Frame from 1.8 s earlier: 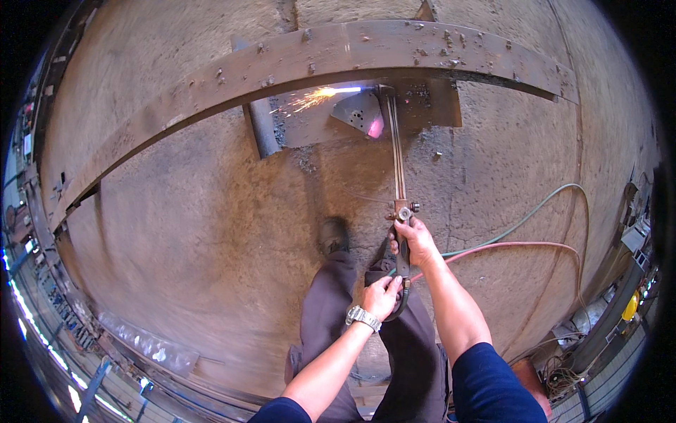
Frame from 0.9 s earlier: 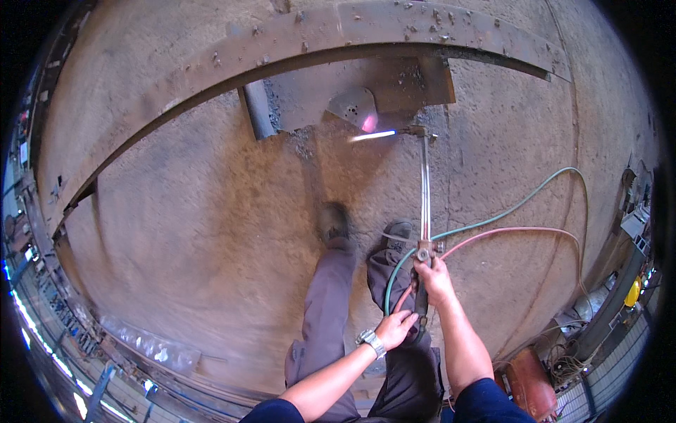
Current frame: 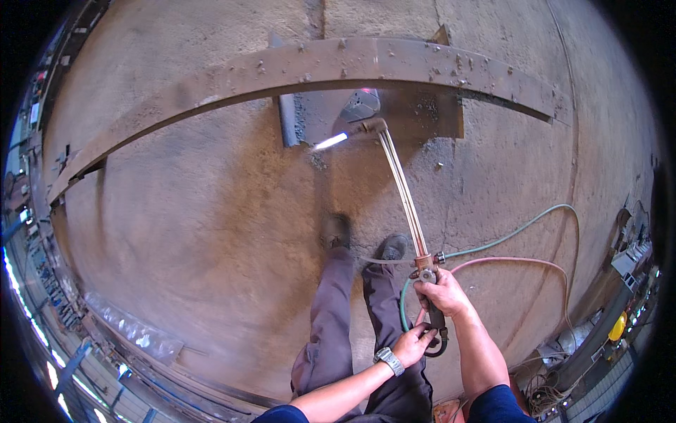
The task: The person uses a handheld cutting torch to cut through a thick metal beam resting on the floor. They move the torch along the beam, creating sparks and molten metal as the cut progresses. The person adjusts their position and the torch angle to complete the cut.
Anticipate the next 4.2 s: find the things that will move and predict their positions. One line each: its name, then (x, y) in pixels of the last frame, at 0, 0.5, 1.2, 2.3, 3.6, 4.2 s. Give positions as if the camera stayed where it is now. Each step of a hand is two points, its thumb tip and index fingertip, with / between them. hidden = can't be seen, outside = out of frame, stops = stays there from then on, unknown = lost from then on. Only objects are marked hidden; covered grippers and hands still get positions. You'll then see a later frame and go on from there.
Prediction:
cutting torch with hoses: (424, 259) (415, 215) (396, 179) (391, 198) (415, 246) (437, 242)
triangular metal plate with holes: (361, 105) (358, 105) (356, 109) (365, 122) (389, 131) (389, 131)
left hand: (435, 330)/(434, 331) (421, 290)/(418, 296) (398, 251)/(395, 260) (401, 270)/(400, 280) (425, 315)/(421, 320) (436, 314)/(431, 316)
right hand: (416, 286)/(417, 279) (407, 232)/(407, 233) (389, 193)/(391, 197) (384, 215)/(387, 218) (411, 263)/(412, 266) (431, 256)/(429, 259)

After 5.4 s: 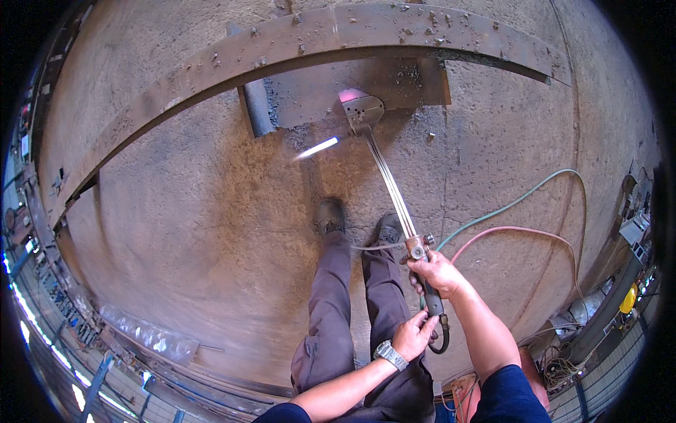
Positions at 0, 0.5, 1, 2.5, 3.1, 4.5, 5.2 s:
cutting torch with hoses: (413, 242) (403, 235) (422, 245) (408, 231) (408, 225) (398, 219) (398, 216)
left hand: (436, 317)/(433, 320) (422, 311)/(421, 320) (406, 338)/(401, 332) (376, 225)/(373, 216) (418, 187)/(416, 192) (405, 179)/(405, 181) (404, 176)/(402, 178)
right hand: (408, 264)/(410, 263) (398, 257)/(403, 257) (418, 267)/(422, 265) (403, 248)/(409, 236) (401, 244)/(405, 232) (387, 244)/(390, 235) (385, 241)/(390, 236)

